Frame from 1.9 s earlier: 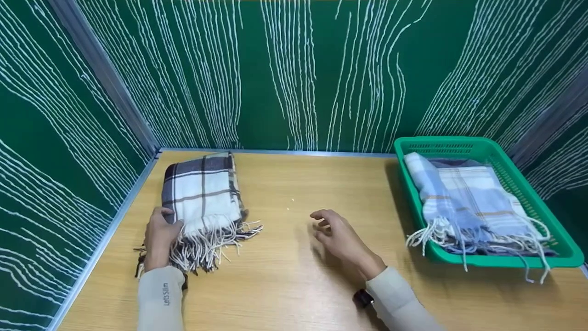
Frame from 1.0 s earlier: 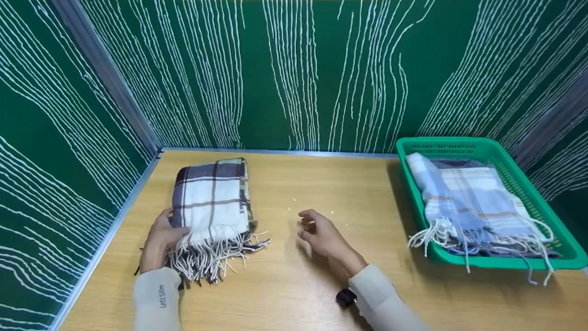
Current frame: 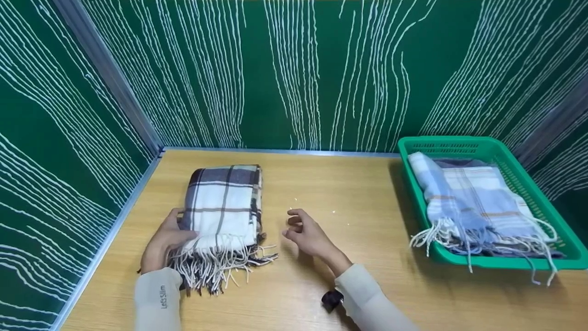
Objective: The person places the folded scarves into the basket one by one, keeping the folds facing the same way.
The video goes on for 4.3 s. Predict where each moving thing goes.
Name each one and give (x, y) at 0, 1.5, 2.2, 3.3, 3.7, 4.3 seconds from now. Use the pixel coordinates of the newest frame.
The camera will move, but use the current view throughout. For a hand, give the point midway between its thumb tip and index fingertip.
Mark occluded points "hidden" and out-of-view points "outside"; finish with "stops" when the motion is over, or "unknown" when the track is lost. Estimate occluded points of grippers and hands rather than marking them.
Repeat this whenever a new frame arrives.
folded brown and white plaid scarf bundle: (223, 215) (234, 223) (240, 225) (249, 228) (257, 227) (273, 224)
left hand: (203, 220) (213, 223) (220, 224) (228, 218) (236, 217) (253, 214)
right hand: (297, 221) (287, 219) (281, 221) (289, 228) (297, 227) (313, 222)

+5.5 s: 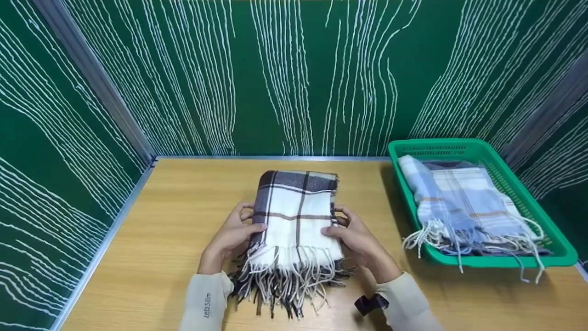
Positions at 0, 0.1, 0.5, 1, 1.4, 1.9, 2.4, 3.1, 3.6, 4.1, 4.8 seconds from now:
folded brown and white plaid scarf bundle: (294, 222) (298, 221) (310, 217) (322, 211) (331, 208) (341, 204) (360, 197) (389, 191) (413, 187) (442, 182) (475, 179)
left hand: (274, 214) (276, 213) (286, 209) (297, 202) (305, 199) (314, 196) (329, 188) (353, 185) (372, 183) (398, 183) (429, 183)
right hand: (336, 218) (339, 217) (351, 212) (365, 206) (374, 201) (386, 194) (409, 187) (444, 180) (474, 176) (508, 168) (542, 160)

